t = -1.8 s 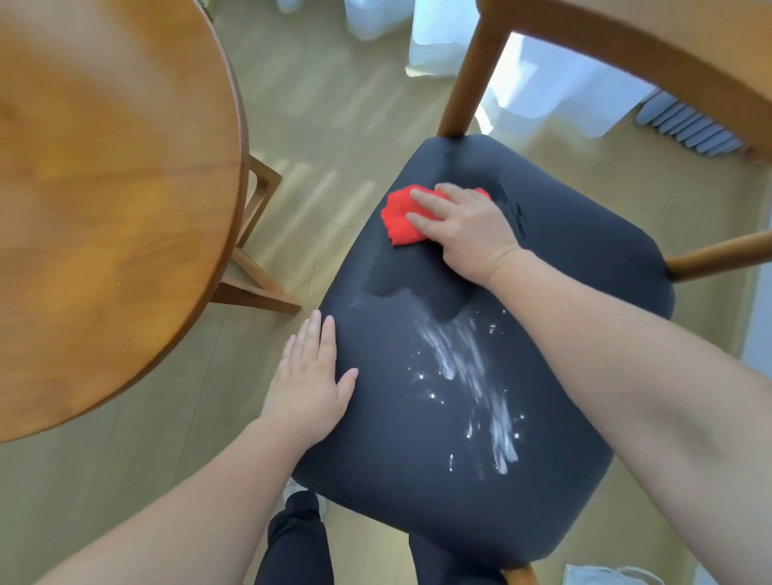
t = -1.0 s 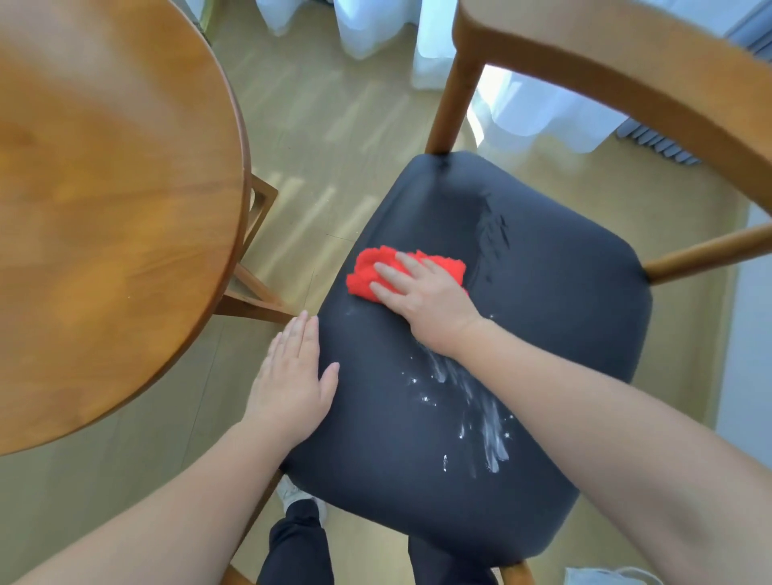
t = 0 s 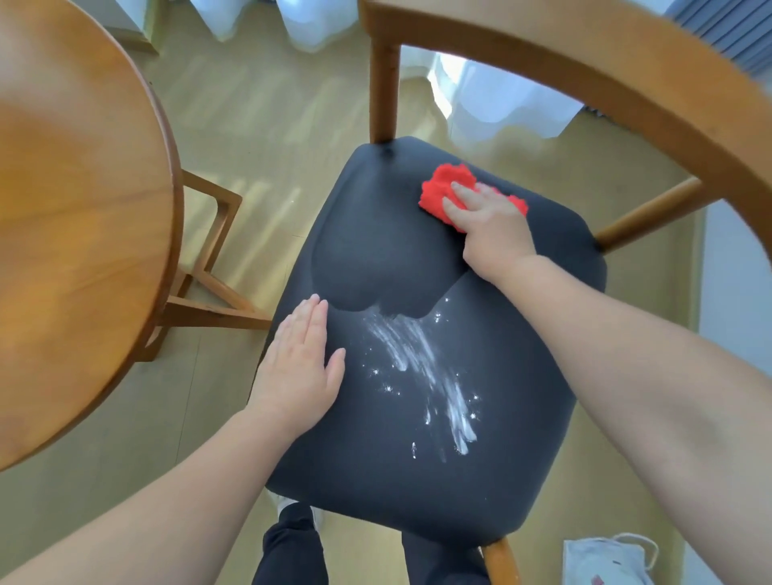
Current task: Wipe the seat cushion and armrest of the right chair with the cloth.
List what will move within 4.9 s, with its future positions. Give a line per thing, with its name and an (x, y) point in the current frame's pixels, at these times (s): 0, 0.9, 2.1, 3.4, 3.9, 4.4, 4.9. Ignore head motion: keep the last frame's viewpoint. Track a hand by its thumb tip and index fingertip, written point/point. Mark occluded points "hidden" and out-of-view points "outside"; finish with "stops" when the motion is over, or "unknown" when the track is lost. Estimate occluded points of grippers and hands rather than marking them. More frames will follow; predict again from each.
red cloth: (454, 195) (464, 299) (510, 349) (518, 379) (442, 371) (396, 323) (294, 288)
left hand: (341, 340)/(320, 291) (378, 387)/(384, 328) (390, 387)/(389, 336) (335, 405)/(346, 344) (212, 530)/(198, 465) (212, 583)/(180, 525) outside/(218, 542)
right hand: (477, 233)/(449, 208) (488, 311)/(470, 313) (530, 398)/(501, 362) (533, 429)/(513, 376) (482, 413)/(444, 370) (449, 345)/(398, 322) (341, 291)/(296, 292)

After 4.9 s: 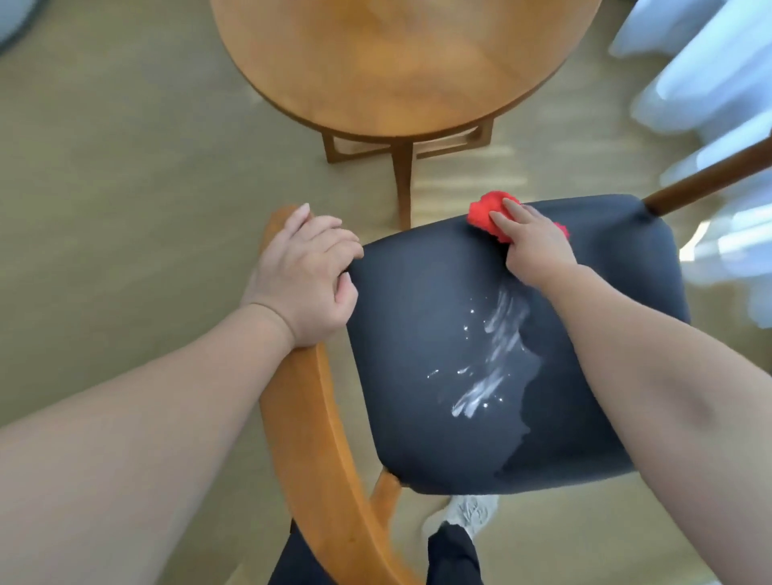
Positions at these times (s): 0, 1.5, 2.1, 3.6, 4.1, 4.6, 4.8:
red cloth: (497, 213) (464, 226) (471, 407) (429, 397) (390, 246) (400, 383) (393, 354)
left hand: (342, 275)/(351, 258) (325, 343)/(305, 278) stops
right hand: (518, 248)/(493, 218) (483, 256)/(459, 232) (506, 460)/(463, 433) (461, 438)/(427, 420) (408, 267)/(379, 245) (428, 431)/(403, 411) (418, 391)/(392, 382)

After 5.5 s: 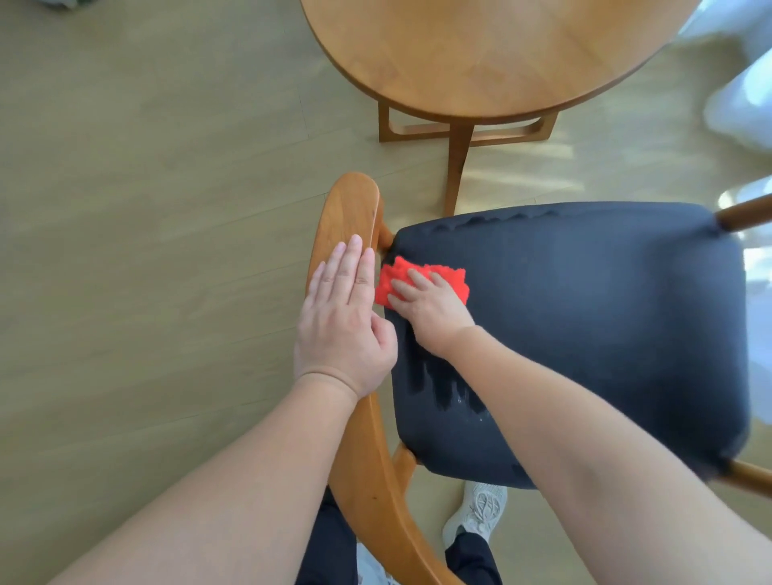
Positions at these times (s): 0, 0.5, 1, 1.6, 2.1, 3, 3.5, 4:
red cloth: (416, 280) (456, 437) (450, 355) (518, 431) (583, 399) (571, 486) (470, 411) (652, 337)
left hand: (369, 312)/(362, 249) (372, 313)/(363, 249) (387, 321)/(393, 267) (432, 356)/(458, 330) (512, 323)/(534, 324) (548, 318)/(566, 333) (543, 297)/(565, 311) (532, 261)/(561, 265)
right hand: (406, 321)/(386, 297) (494, 489)/(457, 473) (465, 408)/(436, 379) (538, 471)/(502, 430) (564, 437)/(566, 404) (528, 495)/(571, 489) (464, 414)/(491, 413) (617, 361)/(632, 323)

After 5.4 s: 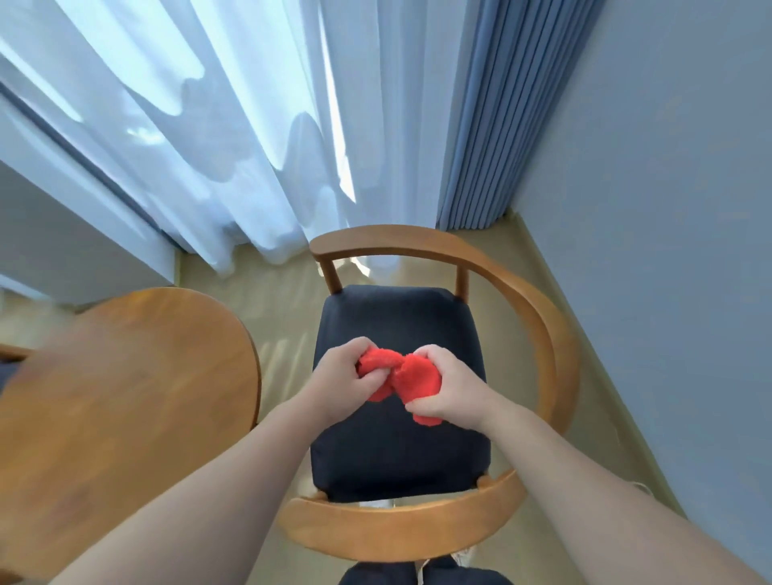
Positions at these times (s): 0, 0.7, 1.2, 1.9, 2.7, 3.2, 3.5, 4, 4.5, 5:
red cloth: (405, 378) (367, 372) (356, 357) (435, 297) (411, 259) (345, 260) (353, 261) (334, 240) (430, 240) (493, 269)
left hand: (384, 367)/(380, 369) (361, 372)/(369, 346) (347, 351)/(351, 338) (355, 266)/(359, 255) (345, 229)/(356, 226) (342, 228)/(356, 227) (340, 228)/(353, 232) (297, 222)/(309, 225) (354, 239)/(359, 229) (409, 256)/(413, 231)
right hand: (401, 404)/(405, 361) (377, 371)/(394, 325) (364, 357)/(376, 337) (431, 292)/(439, 282) (408, 259)/(418, 256) (341, 266)/(347, 259) (353, 263)/(358, 254) (328, 252)/(321, 239) (427, 251)/(421, 228) (498, 278)/(491, 254)

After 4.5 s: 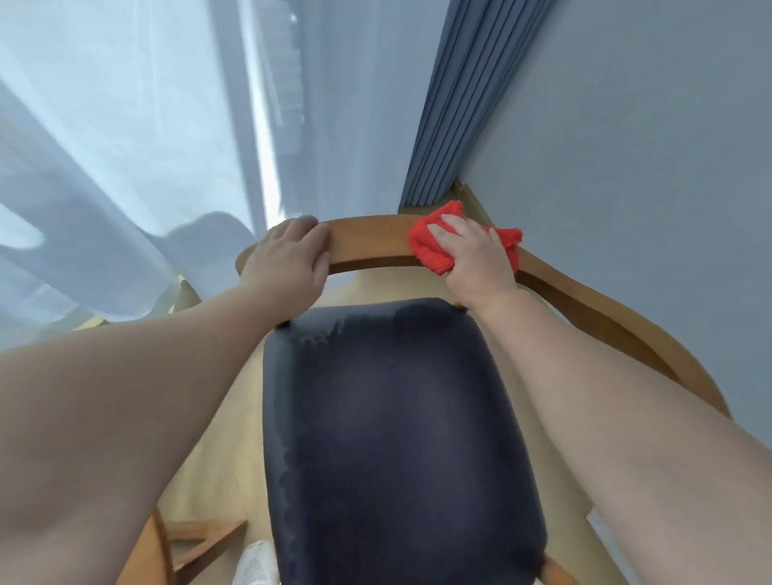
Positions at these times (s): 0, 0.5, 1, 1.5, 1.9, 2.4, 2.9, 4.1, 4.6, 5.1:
red cloth: (449, 239) (545, 278) (640, 343) (702, 479) (680, 550) outside outside outside (605, 351) (660, 399)
left hand: (324, 248)/(325, 227) (420, 270)/(420, 224) (413, 290)/(420, 228) (450, 399)/(474, 346) (461, 465)/(489, 409) outside/(479, 523) outside outside outside outside
right hand: (444, 256)/(430, 219) (556, 292)/(539, 255) (642, 373)/(627, 340) (713, 530)/(695, 461) outside/(679, 523) outside outside outside (631, 383)/(580, 371) (661, 465)/(634, 447)

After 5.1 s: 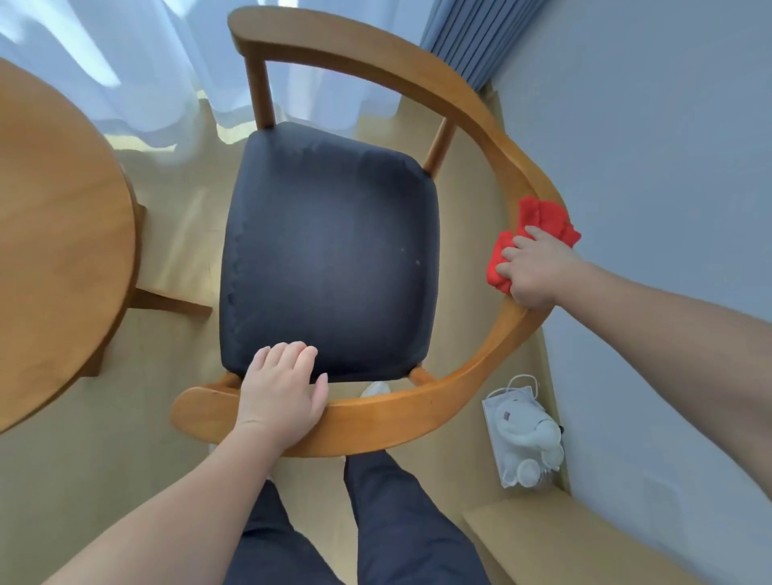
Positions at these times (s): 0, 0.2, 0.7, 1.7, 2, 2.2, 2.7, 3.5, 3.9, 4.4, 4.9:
red cloth: (531, 239) (510, 290) (511, 268) (519, 237) (502, 304) (483, 335) (449, 365) (252, 383) (174, 385) (113, 422) hidden
left hand: (321, 374)/(307, 363) (321, 383)/(310, 370) (316, 384)/(310, 374) (312, 384)/(311, 373) (314, 386)/(312, 376) (316, 387)/(314, 374) (296, 380)/(300, 363) (33, 477)/(60, 448) outside outside unknown
right hand: (509, 282)/(502, 278) (487, 329)/(481, 321) (492, 303)/(490, 297) (504, 279)/(498, 269) (479, 339)/(474, 331) (448, 363)/(449, 362) (418, 380)/(414, 374) (235, 390)/(251, 387) (166, 395)/(173, 382) (126, 410)/(110, 405) unknown

